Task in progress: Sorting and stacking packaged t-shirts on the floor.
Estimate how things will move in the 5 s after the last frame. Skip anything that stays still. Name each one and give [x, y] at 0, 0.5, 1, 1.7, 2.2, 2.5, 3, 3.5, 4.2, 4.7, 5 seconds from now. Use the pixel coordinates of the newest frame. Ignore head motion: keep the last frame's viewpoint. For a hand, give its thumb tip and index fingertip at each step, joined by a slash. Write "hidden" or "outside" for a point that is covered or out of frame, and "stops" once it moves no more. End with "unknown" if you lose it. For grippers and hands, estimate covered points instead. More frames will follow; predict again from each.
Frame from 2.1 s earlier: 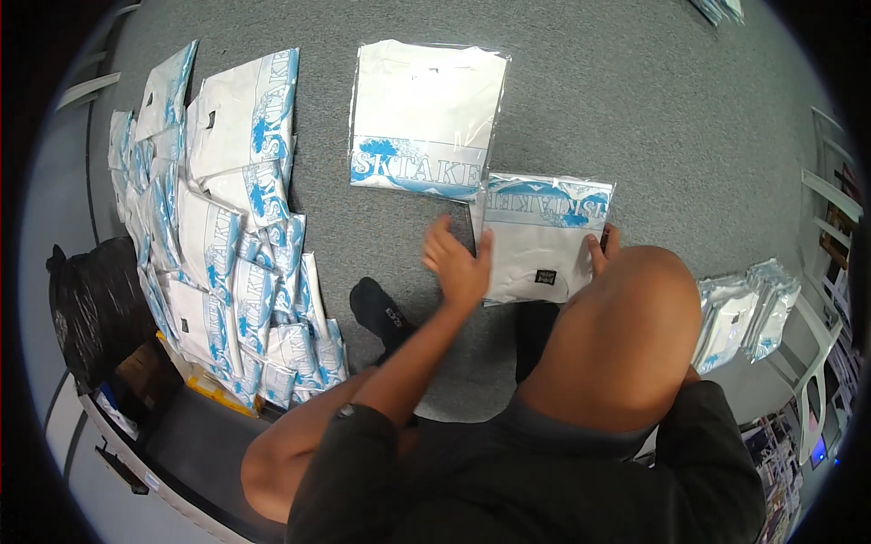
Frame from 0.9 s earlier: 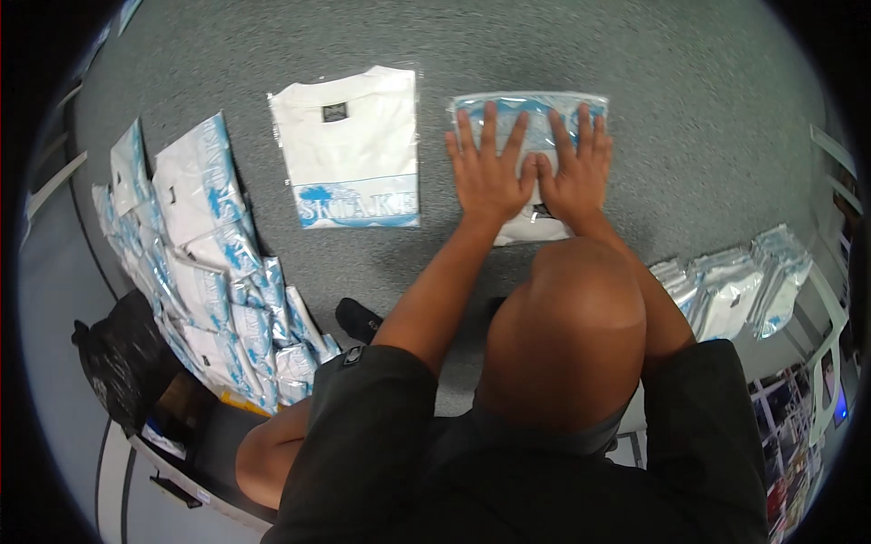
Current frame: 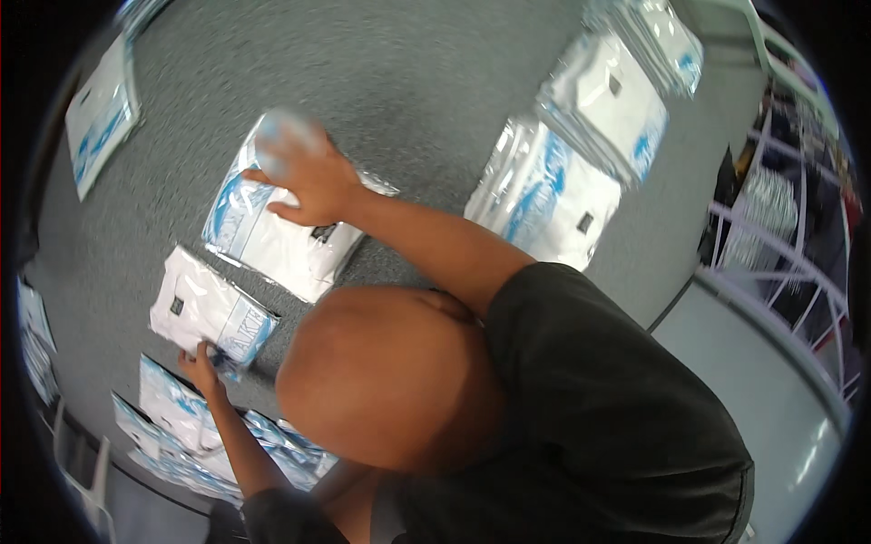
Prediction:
packaged white t-shirt with blue print: [211, 313] [142, 362] [428, 271] [522, 258] [510, 251] [492, 252] [530, 289] [701, 142] [624, 109] stops
packaged white t-shirt with blue print: [177, 401] [177, 401] [177, 401] [177, 401] [177, 401] [177, 401] [177, 401] [177, 401] [177, 401] [177, 401] [169, 384]
left hand: [190, 348]/[179, 349] [132, 406]/[128, 389] [327, 281]/[315, 236] [457, 234]/[434, 189] [449, 227]/[428, 189] [442, 229]/[421, 191] [477, 244]/[469, 201] [307, 230]/[294, 188] [153, 408]/[138, 397] [203, 432]/[200, 436] [182, 413]/[198, 430]
right hand: [258, 211]/[232, 179] [270, 218]/[260, 166] [449, 282]/[434, 246] [537, 267]/[521, 231] [531, 260]/[522, 222] [514, 265]/[513, 228] [551, 276]/[540, 232] [688, 156]/[681, 136] [621, 144]/[644, 151] [696, 150]/[698, 143] [763, 122]/[751, 92]

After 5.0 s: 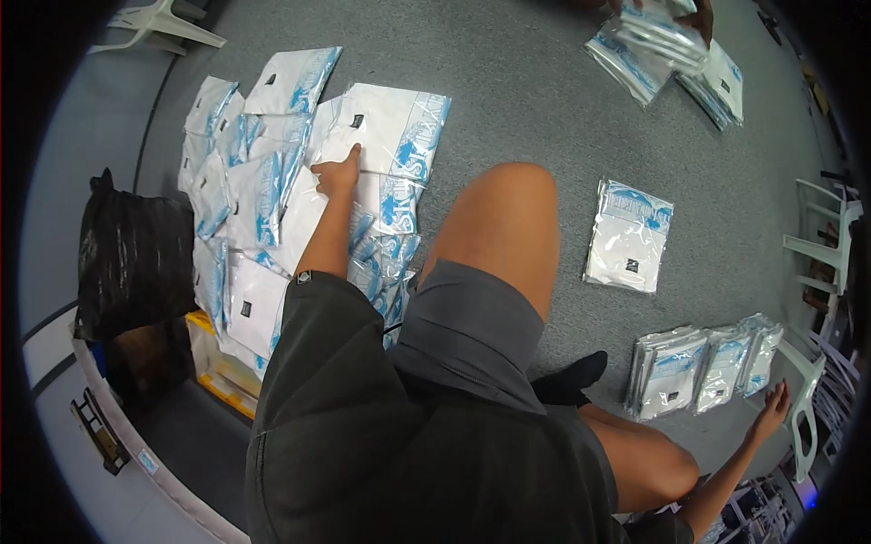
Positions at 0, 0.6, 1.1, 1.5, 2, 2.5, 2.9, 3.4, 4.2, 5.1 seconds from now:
packaged white t-shirt with blue print: [388, 132] [498, 45] [704, 302] [724, 338] [740, 325] [745, 328] [758, 334] [725, 353] [724, 361] [725, 365]
left hand: [353, 150]/[322, 171] [422, 17]/outside [712, 288]/[737, 211] [713, 325]/[758, 233] [717, 262]/[732, 180] [749, 262]/[758, 206] [765, 281]/[769, 241] [742, 321]/[751, 299] [711, 339]/[706, 337] [405, 235]/[398, 172]
right hand: [780, 390]/[782, 382] [707, 343]/[725, 305] [733, 340]/[729, 319] [727, 372]/[731, 352] [719, 414]/[732, 365] [744, 396]/[742, 347] [760, 372]/[763, 335] [713, 374]/[715, 354] [736, 360]/[743, 354] [698, 270]/[699, 258]

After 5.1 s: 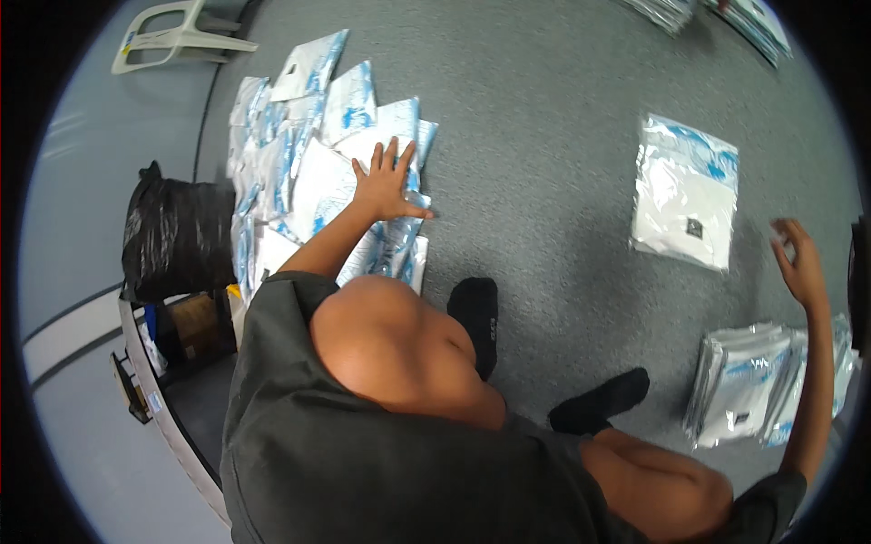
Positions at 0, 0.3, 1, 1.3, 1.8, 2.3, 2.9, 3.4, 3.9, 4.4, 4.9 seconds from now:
packaged white t-shirt with blue print: [381, 140] [382, 134] [409, 121] [548, 177] [562, 197] [578, 199] [519, 214] [710, 204] [792, 492] hidden hidden
left hand: [419, 210]/[405, 143] [399, 160]/[409, 135] [418, 157]/[451, 146] [495, 277]/[518, 275] [516, 228]/[537, 201] [499, 196]/[496, 172] [474, 207]/[482, 180] [681, 156]/[684, 113] unknown
right hand: [777, 243]/[777, 227] [717, 276]/[716, 260] [698, 301]/[697, 289] [666, 293]/[664, 283] [624, 280]/[621, 264] [593, 235]/[594, 212] [607, 303]/[605, 286] [822, 383]/[817, 361] unknown

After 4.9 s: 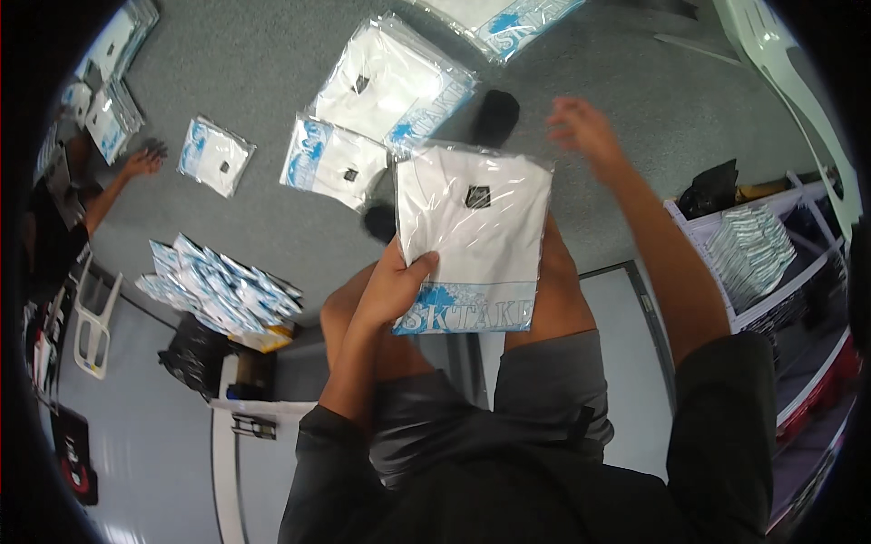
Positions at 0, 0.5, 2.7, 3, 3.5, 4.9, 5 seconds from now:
packaged white t-shirt with blue print: [471, 239] [471, 220] [564, 87] [545, 36] [489, 3] [503, 6] [503, 6]
left hand: [434, 258]/[435, 234] [463, 252]/[449, 230] [453, 95]/[495, 83] [469, 62]/[469, 52] outside outside outside
right hand: [560, 107]/[554, 108] [566, 47]/[560, 45] [600, 10]/outside [619, 17]/outside [558, 43]/[557, 48] outside outside

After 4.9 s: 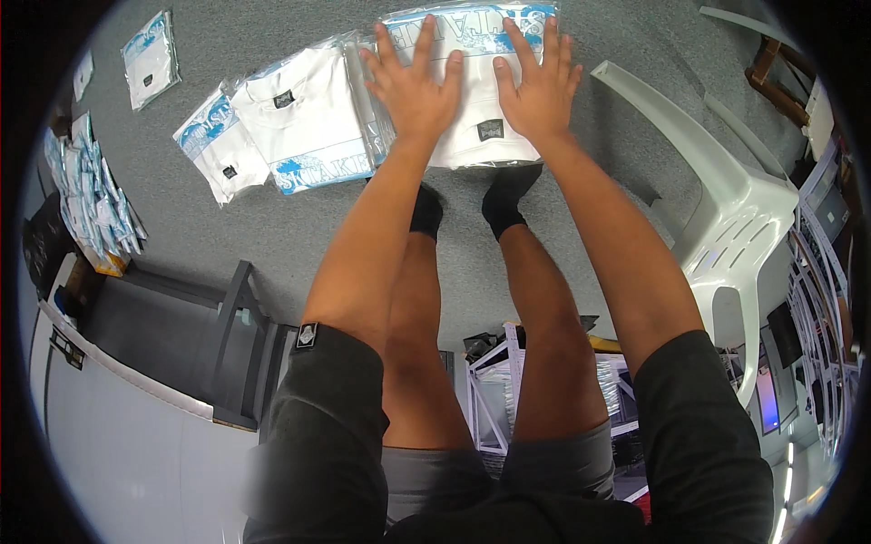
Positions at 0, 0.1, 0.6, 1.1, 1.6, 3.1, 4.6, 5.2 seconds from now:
left hand: [461, 59]/[424, 22] [469, 58]/[432, 21] [476, 61]/[442, 21] [482, 66]/[446, 27] [478, 66]/[446, 28] [529, 104]/[528, 55] [411, 196]/[399, 187] [407, 154]/[388, 131]
right hand: [494, 64]/[504, 25] [490, 63]/[498, 25] [492, 62]/[499, 26] [493, 67]/[502, 33] [491, 69]/[500, 34] [575, 195]/[576, 193] [585, 147]/[615, 145] [577, 141]/[614, 141]

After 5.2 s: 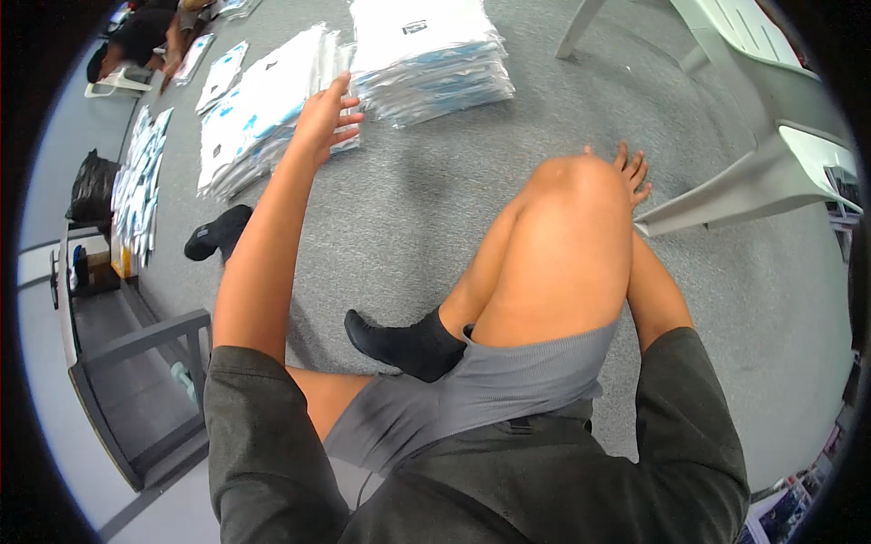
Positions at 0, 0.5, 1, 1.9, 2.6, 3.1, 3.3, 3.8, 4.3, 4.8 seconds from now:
packaged white t-shirt with blue print: [418, 20] [418, 20] [411, 77] [432, 208] [441, 211] [441, 211] [441, 211] [441, 211] hidden hidden
packaged white t-shirt with blue print: hidden hidden hidden hidden [433, 46] [426, 84] [418, 119] [442, 185] [447, 201] [444, 205]
left hand: [349, 77]/[349, 94] [363, 68]/[365, 81] [372, 139]/[370, 125] [449, 194]/[442, 163] [383, 69]/[377, 87] [376, 106]/[386, 106] [362, 139]/[355, 124] [393, 216]/[382, 198] [395, 196]/[361, 176] [420, 188]/[400, 160]
right hand: [587, 155]/[628, 144] [511, 28]/[520, 46] [506, 102]/[516, 99] [451, 177]/[449, 144] [502, 38]/[511, 43] [499, 83]/[497, 76] [494, 132]/[485, 97] [507, 205]/[496, 169] [486, 176]/[493, 126] [446, 169]/[452, 137]

